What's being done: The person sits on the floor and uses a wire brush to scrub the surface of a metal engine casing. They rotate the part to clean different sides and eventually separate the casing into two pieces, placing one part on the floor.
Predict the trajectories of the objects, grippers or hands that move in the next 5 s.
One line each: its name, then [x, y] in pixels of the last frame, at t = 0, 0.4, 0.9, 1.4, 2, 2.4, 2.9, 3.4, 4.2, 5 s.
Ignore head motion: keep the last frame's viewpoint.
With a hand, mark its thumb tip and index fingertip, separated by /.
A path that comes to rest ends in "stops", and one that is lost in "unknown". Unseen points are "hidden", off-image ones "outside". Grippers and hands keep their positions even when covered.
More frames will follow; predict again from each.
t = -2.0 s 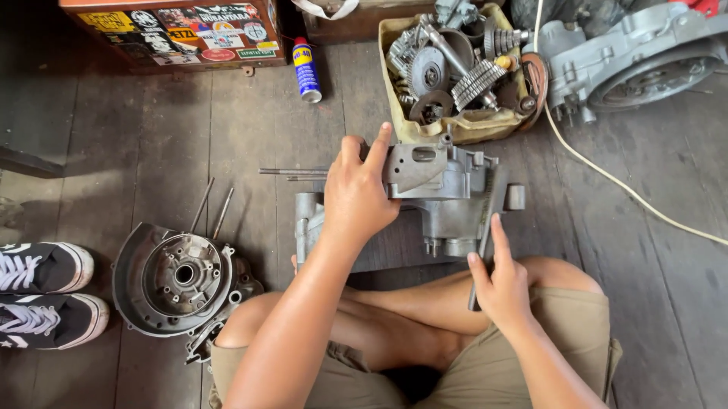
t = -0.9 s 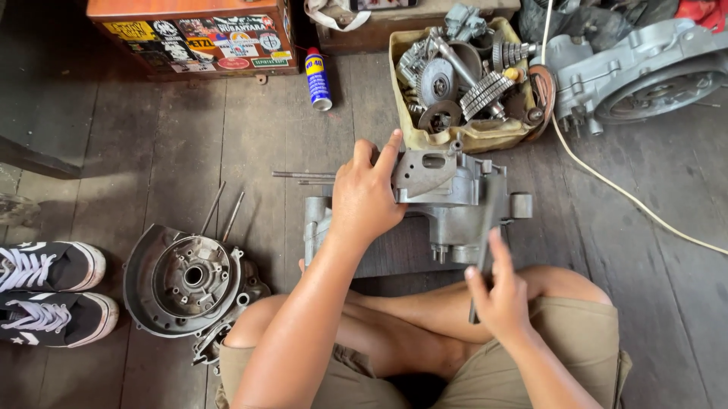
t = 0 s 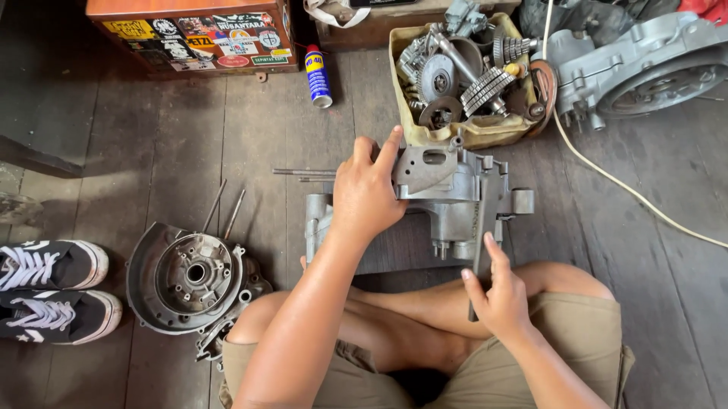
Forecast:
wire brush: [482, 242] [484, 243] [496, 228] [493, 234] [489, 230] [484, 234] [480, 241] [486, 237] [486, 239] [496, 242]
right hand: [474, 267]/[498, 228] [476, 266]/[499, 227] [480, 253]/[503, 212] [475, 258]/[503, 219] [477, 257]/[502, 222] [473, 258]/[501, 219] [471, 266]/[495, 225] [471, 263]/[498, 221] [472, 264]/[496, 223] [477, 266]/[502, 223]

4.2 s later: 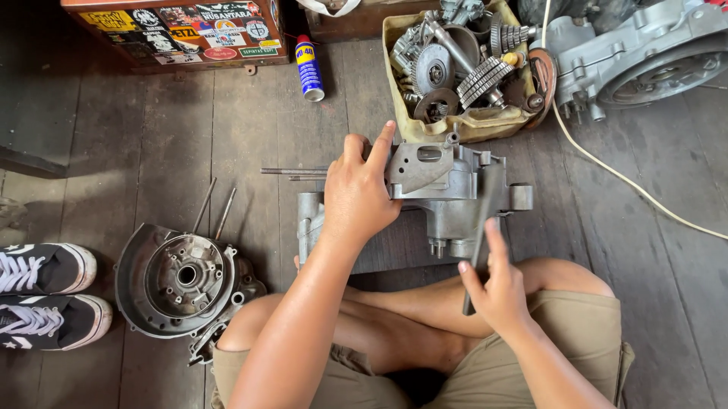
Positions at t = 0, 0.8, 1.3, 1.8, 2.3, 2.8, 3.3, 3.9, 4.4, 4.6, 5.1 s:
wire brush: [482, 239] [492, 241] [480, 285] [512, 240] [512, 205] [495, 213] [500, 209] [520, 240] [503, 233] [515, 227] [516, 224]
right hand: [468, 264]/[492, 221] [473, 266]/[499, 221] [483, 317]/[483, 267] [511, 246]/[525, 235] [511, 204]/[528, 197] [497, 211]/[516, 209] [500, 205]/[516, 203] [524, 249]/[534, 237] [504, 224]/[517, 229] [518, 214]/[530, 225] [526, 210]/[526, 220]

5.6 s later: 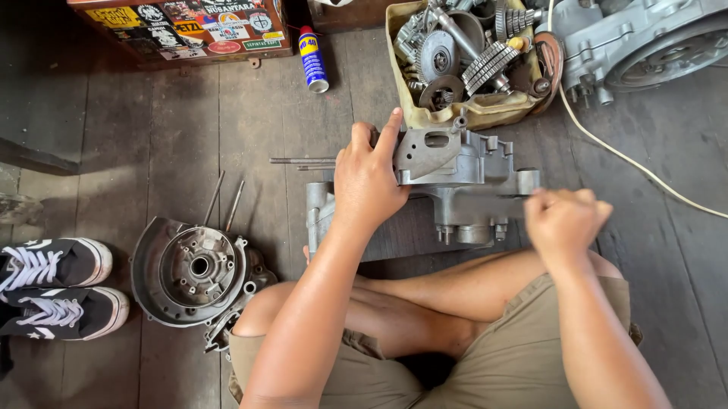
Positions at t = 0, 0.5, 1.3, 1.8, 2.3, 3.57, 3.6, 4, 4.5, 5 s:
wire brush: [526, 208] [525, 205] [523, 215] [510, 225] [510, 227] [523, 218] [524, 214] [522, 203] [517, 216] [542, 191]
right hand: [531, 194]/[531, 207] [525, 195]/[529, 213] [531, 202]/[534, 223] [527, 207]/[528, 225] [520, 208]/[522, 227] [497, 220]/[529, 210] [500, 214]/[531, 204] [521, 208]/[518, 192] [511, 215]/[517, 206] [529, 192]/[519, 187]

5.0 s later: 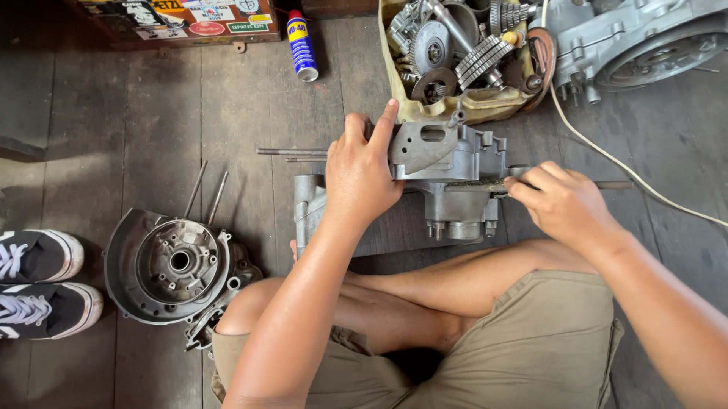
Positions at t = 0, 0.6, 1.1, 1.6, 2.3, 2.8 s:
wire brush: [535, 186] [522, 190] [510, 226] [508, 238] [474, 254] [482, 252]
right hand: [522, 187]/[512, 181] [514, 191]/[504, 187] [502, 229]/[499, 209] [519, 263]/[507, 232] [485, 273]/[481, 240] [486, 275]/[483, 242]

